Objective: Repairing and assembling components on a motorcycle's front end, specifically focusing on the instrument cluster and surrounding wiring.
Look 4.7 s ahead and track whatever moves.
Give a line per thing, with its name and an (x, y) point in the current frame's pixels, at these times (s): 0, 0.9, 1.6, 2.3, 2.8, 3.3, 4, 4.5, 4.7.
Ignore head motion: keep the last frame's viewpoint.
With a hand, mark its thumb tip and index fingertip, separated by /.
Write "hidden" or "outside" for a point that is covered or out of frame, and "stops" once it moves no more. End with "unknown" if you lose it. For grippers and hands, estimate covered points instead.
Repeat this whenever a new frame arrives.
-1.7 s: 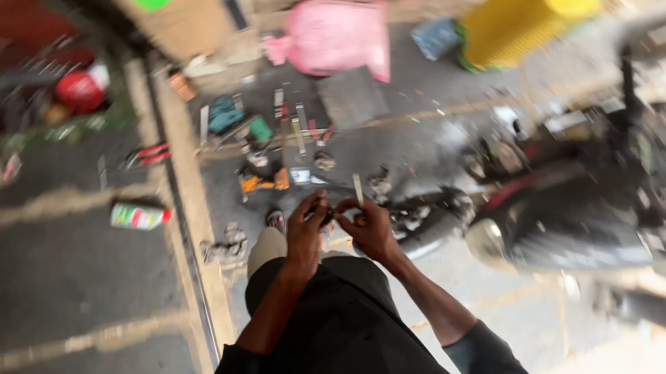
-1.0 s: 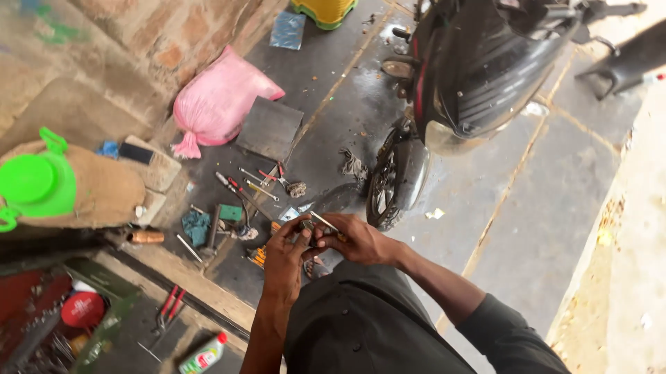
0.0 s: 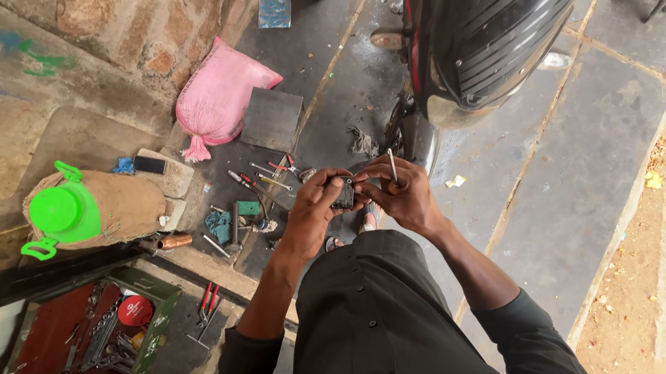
screwdriver with black and orange handle: (395, 184) (425, 169) outside outside outside outside outside outside outside
small rectangular brake reservoir cover: (343, 193) (374, 150) outside outside outside outside outside stops
left hand: (338, 180)/(352, 177) (381, 157)/(378, 143) outside outside outside outside outside outside outside
right hand: (358, 188)/(358, 175) (385, 155)/(393, 143) outside outside outside outside outside outside outside

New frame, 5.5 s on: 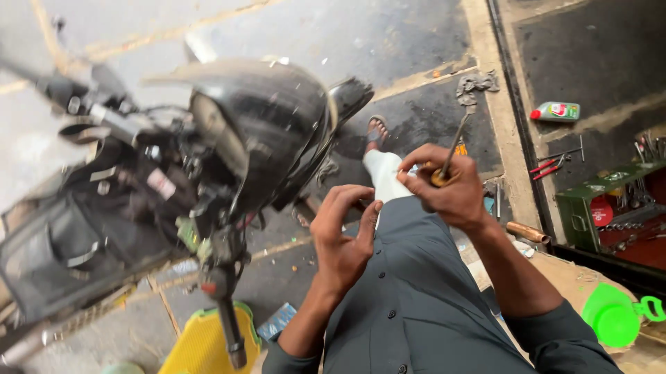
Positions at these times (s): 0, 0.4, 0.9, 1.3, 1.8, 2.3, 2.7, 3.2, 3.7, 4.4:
screwdriver with black and orange handle: (441, 177) (496, 85) outside outside outside outside outside outside outside outside
small metal screw: (401, 171) (460, 78) outside outside outside outside hidden hidden hidden hidden
left hand: (378, 202)/(370, 192) (452, 85)/(454, 85) outside outside outside outside outside outside outside outside
right hand: (404, 173)/(405, 167) (457, 83)/(465, 71) outside outside outside outside outside outside outside outside

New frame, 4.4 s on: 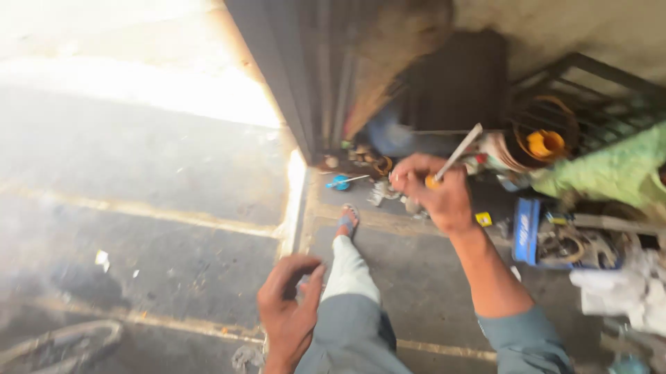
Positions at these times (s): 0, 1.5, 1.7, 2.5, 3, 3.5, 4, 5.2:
screwdriver with black and orange handle: (434, 181) outside outside outside outside hidden hidden hidden
left hand: (320, 272)/(316, 264) outside outside outside outside unknown
right hand: (399, 180)/(399, 174) outside outside outside outside unknown

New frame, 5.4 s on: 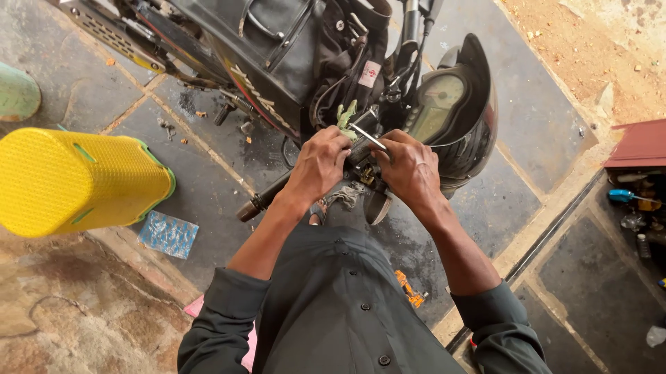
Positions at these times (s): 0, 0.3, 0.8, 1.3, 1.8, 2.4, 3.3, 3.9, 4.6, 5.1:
screwdriver with black and orange handle: (383, 149) (386, 145) (395, 145) (435, 207) (382, 342) (390, 325) (422, 315) (434, 306) (454, 292) (461, 292)
crumpled off-white rag: (402, 321) (402, 321) (402, 321) (402, 321) (402, 321) (405, 313) (414, 293) (449, 288) (445, 267) (450, 254)
left hand: (347, 151)/(349, 146) (346, 151)/(346, 145) (357, 149)/(358, 144) (388, 177)/(397, 165) (485, 303)/(466, 287) (287, 161)/(276, 154) (496, 267)/(480, 274) (491, 247)/(519, 281) (459, 254)/(465, 294) (437, 285)/(457, 273)
right hand: (377, 151)/(373, 144) (372, 145)/(372, 141) (382, 145)/(388, 147) (429, 204)/(447, 199) (388, 330)/(396, 328) (398, 322)/(397, 334) (431, 300)/(425, 302) (478, 293)/(488, 306) (467, 286)/(480, 292) (470, 282)/(482, 273)

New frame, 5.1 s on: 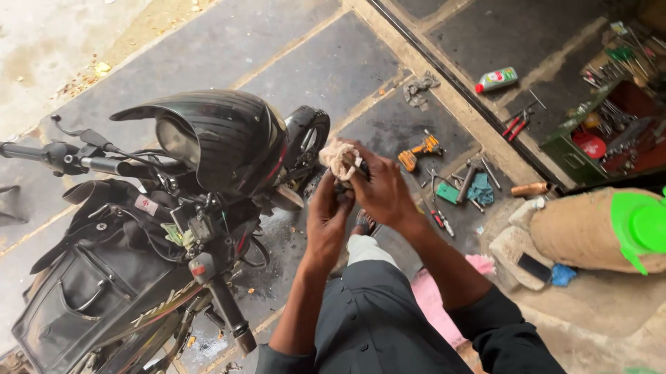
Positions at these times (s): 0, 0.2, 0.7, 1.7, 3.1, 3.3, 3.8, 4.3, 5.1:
screwdriver with black and orange handle: (359, 168) (354, 192) (364, 191) (312, 178) (336, 208) (313, 230) (131, 229) (116, 234) (140, 223)
crumpled off-white rag: (339, 159) (331, 184) (354, 168) (300, 205) hidden hidden hidden hidden hidden
left hand: (352, 195)/(346, 165) (326, 206)/(332, 195) (322, 233)/(310, 247) (239, 206)/(277, 173) (255, 266)/(241, 251) (277, 257)/(272, 224) (180, 230)/(179, 218) (177, 225)/(174, 210) (197, 222)/(203, 213)
right hand: (344, 160)/(340, 142) (334, 187)/(331, 177) (362, 170)/(367, 161) (300, 204)/(297, 176) (342, 219)/(323, 193) (309, 250)/(289, 218) (144, 242)/(101, 220) (143, 231)/(78, 234) (158, 237)/(107, 216)

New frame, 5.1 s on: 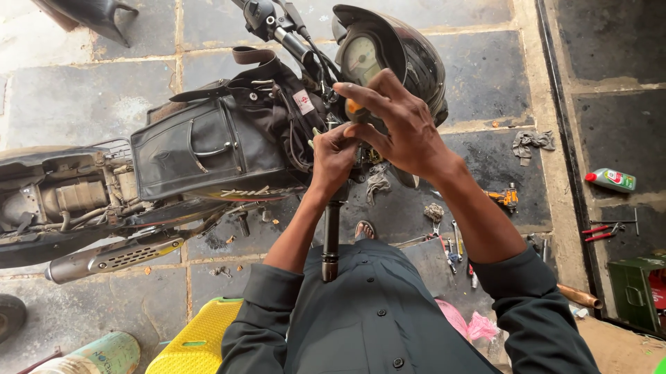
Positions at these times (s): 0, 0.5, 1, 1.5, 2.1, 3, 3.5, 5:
screwdriver with black and orange handle: (356, 109) (355, 109) (355, 111) (356, 108) (359, 109) (369, 100) (360, 109) (368, 98)
left hand: (354, 139)/(363, 135) (359, 138)/(366, 126) (354, 141)/(367, 129) (345, 138)/(336, 122) (358, 150)/(323, 123) (361, 147)/(326, 119) stops
right hand: (353, 132)/(343, 84) (350, 123)/(337, 101) (345, 131)/(336, 94) (351, 121)/(340, 95) (339, 135)/(331, 92) (356, 121)/(348, 76) (348, 119)/(336, 87) (356, 119)/(350, 73)

